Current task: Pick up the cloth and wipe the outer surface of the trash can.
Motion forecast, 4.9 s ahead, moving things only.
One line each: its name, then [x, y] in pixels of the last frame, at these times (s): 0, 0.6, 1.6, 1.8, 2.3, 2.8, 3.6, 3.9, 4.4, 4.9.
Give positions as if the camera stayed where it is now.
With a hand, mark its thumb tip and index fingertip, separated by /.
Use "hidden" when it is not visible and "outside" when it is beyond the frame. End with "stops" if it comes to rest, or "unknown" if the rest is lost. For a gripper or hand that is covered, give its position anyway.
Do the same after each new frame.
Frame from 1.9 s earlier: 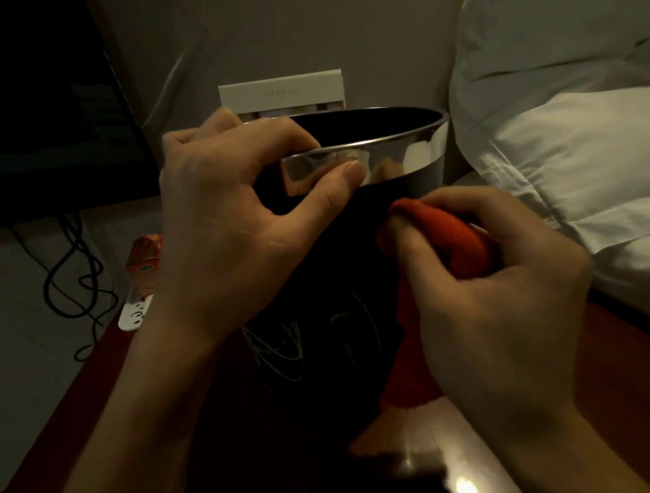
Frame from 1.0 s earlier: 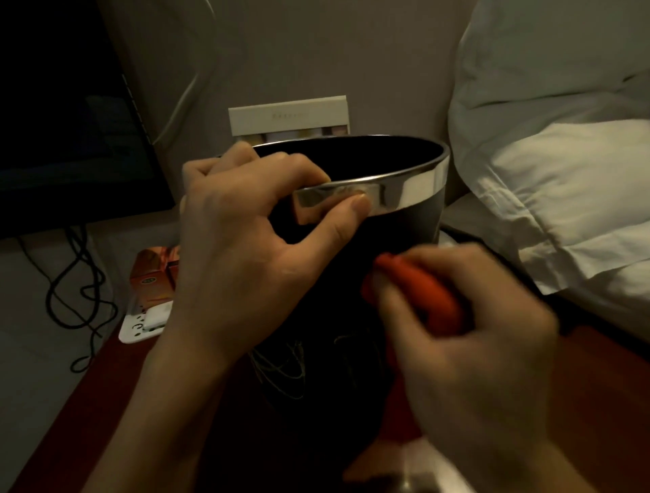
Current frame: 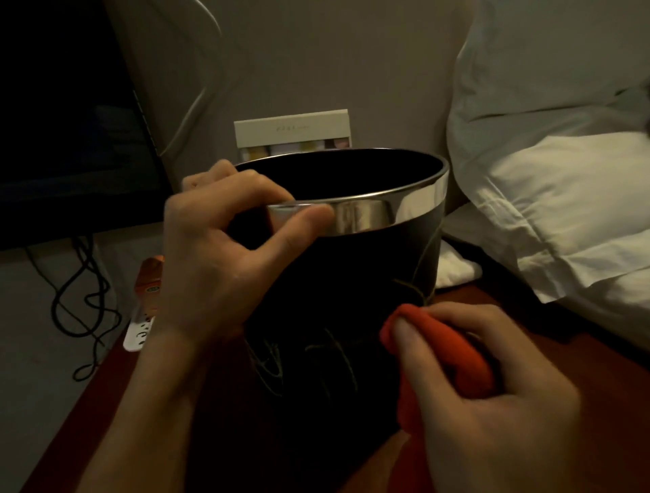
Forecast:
black trash can with silver rim: [335, 303] [330, 305] [328, 302] stops
red cloth: [442, 354] [457, 312] [431, 285] [412, 294] [392, 305] [393, 322] [445, 286] [441, 257] [455, 271] [416, 299]
left hand: [333, 199]/[312, 215] [386, 201]/[376, 189] [394, 199]/[383, 180] [392, 200]/[381, 176] [391, 197]/[380, 181] [389, 200]/[381, 187] [368, 181]/[375, 195] [372, 183]/[379, 195] [368, 181]/[372, 197] [370, 180]/[370, 195]
right hand: [391, 329]/[408, 326] [415, 281]/[437, 270] [387, 264]/[398, 252] [369, 276]/[381, 260] [347, 279]/[360, 261] [348, 305]/[361, 289] [404, 264]/[414, 257] [398, 233]/[405, 231] [412, 248]/[422, 244] [372, 271]/[384, 258]

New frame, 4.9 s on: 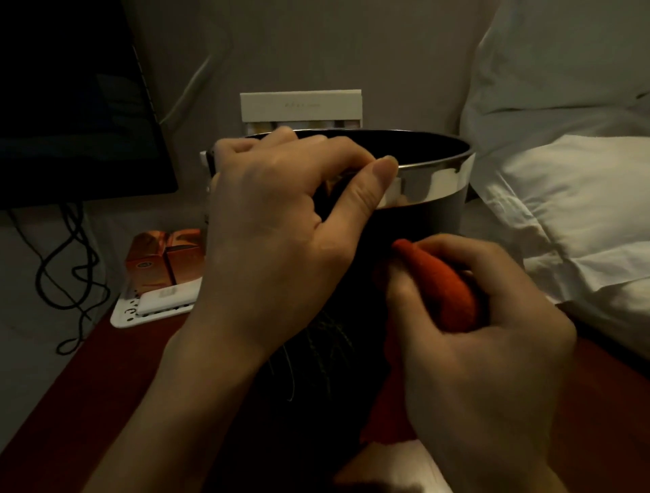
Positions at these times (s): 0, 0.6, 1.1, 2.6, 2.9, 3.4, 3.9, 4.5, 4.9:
black trash can with silver rim: [335, 285] [342, 280] [339, 281] [348, 281] [350, 280] [344, 281] [348, 277] [347, 277] [354, 282]
red cloth: [437, 289] [456, 252] [384, 314] [447, 271] [473, 243] [427, 314] [441, 292] [471, 243] [396, 326]
left hand: [397, 152]/[393, 171] [397, 150]/[393, 170] [393, 153]/[389, 175] [406, 162]/[395, 164] [413, 161]/[406, 161] [406, 165]/[400, 169] [407, 159]/[401, 161] [406, 163]/[401, 166] [359, 151]/[349, 163]
right hand: [389, 255]/[403, 242] [401, 232]/[415, 216] [345, 294]/[355, 259] [394, 244]/[411, 234] [423, 223]/[437, 215] [377, 283]/[394, 275] [391, 262]/[404, 257] [422, 212]/[432, 211] [358, 299]/[371, 286]

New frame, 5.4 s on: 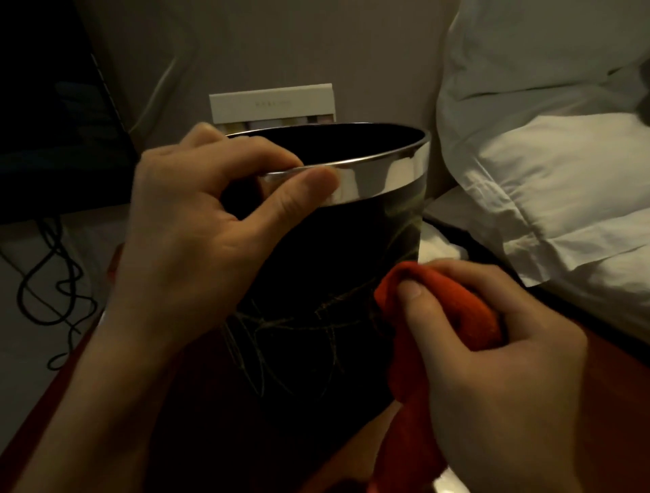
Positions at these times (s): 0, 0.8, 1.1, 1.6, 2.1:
black trash can with silver rim: [313, 276] [310, 275] [306, 273] [305, 279] [299, 281]
red cloth: [447, 310] [383, 297] [371, 293] [415, 247] [385, 274]
left hand: [336, 165]/[324, 178] [313, 166]/[297, 180] [313, 165]/[297, 174] [314, 168]/[296, 184] [321, 162]/[301, 176]
right hand: [404, 283]/[410, 279] [335, 264]/[346, 249] [327, 270]/[337, 248] [370, 231]/[377, 223] [346, 252]/[356, 240]

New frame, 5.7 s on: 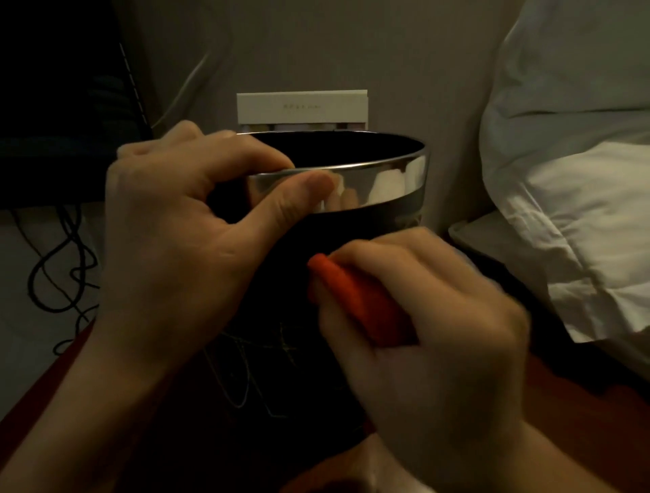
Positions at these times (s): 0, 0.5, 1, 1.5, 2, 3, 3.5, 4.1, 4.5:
black trash can with silver rim: [303, 290] [298, 289] [294, 289] [290, 288] [286, 284] [304, 281] [301, 281] [299, 283] [296, 285]
red cloth: [361, 303] [373, 293] [385, 283] [397, 273] [414, 262] [446, 241] [372, 292] [332, 355] [356, 308]

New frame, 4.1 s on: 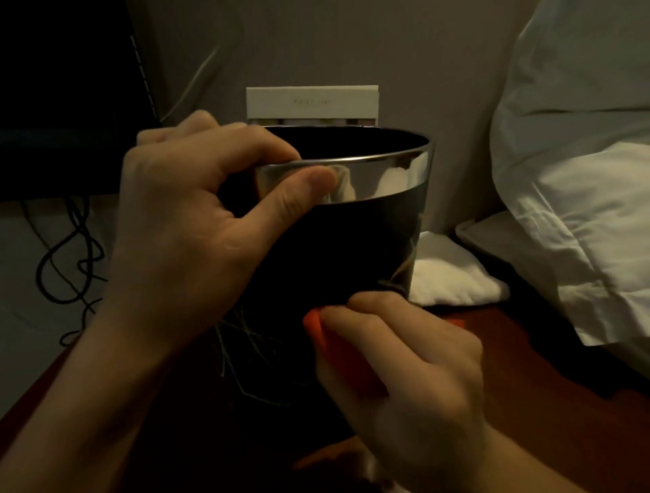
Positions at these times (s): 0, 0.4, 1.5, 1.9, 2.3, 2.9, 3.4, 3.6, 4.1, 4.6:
red cloth: [342, 353] [367, 305] [473, 257] [387, 321] [388, 289] [356, 318] [433, 257] [378, 323] [324, 320] [326, 361]
left hand: [339, 163]/[314, 161] [340, 163]/[317, 162] [353, 154]/[330, 184] [318, 144]/[295, 178] [313, 141]/[288, 179] [318, 145]/[295, 182] [313, 141]/[290, 174] [312, 140]/[287, 179] [320, 139]/[292, 170] [325, 142]/[299, 168]
right hand: [324, 318]/[330, 303] [340, 279]/[351, 265] [405, 228]/[429, 193] [358, 296]/[369, 271] [362, 264]/[374, 247] [339, 282]/[349, 264] [399, 235]/[409, 221] [358, 295]/[365, 274] [313, 285]/[317, 284] [311, 324]/[321, 303]

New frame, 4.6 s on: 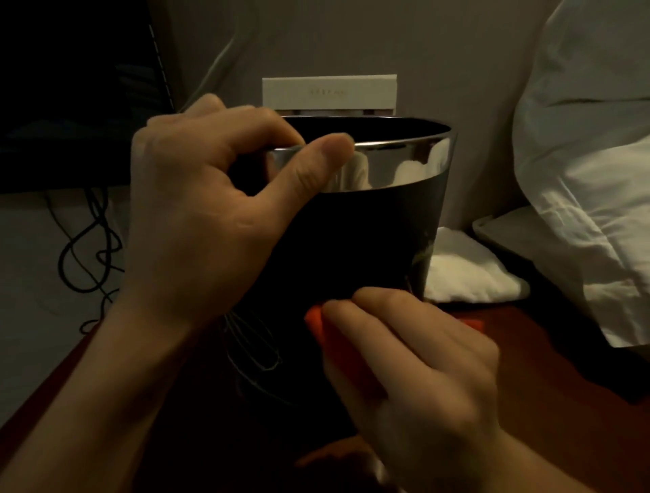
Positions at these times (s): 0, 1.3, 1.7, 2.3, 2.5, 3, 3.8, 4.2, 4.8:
red cloth: [343, 354] [379, 315] [355, 328] [375, 316] [466, 232] [375, 325] [421, 280] [449, 286] [435, 289]
left hand: [349, 124]/[319, 154] [355, 130]/[322, 151] [352, 134]/[316, 152] [345, 134]/[310, 143] [344, 133]/[314, 151] [339, 133]/[309, 156] [335, 133]/[307, 155] [271, 107]/[265, 158] [372, 149]/[341, 135]
right hand: [328, 316]/[338, 295] [360, 282]/[369, 259] [343, 296]/[350, 272] [357, 280]/[362, 263] [427, 219]/[437, 204] [355, 298]/[360, 279] [390, 261]/[396, 240] [395, 264]/[405, 242] [404, 274]/[412, 255]

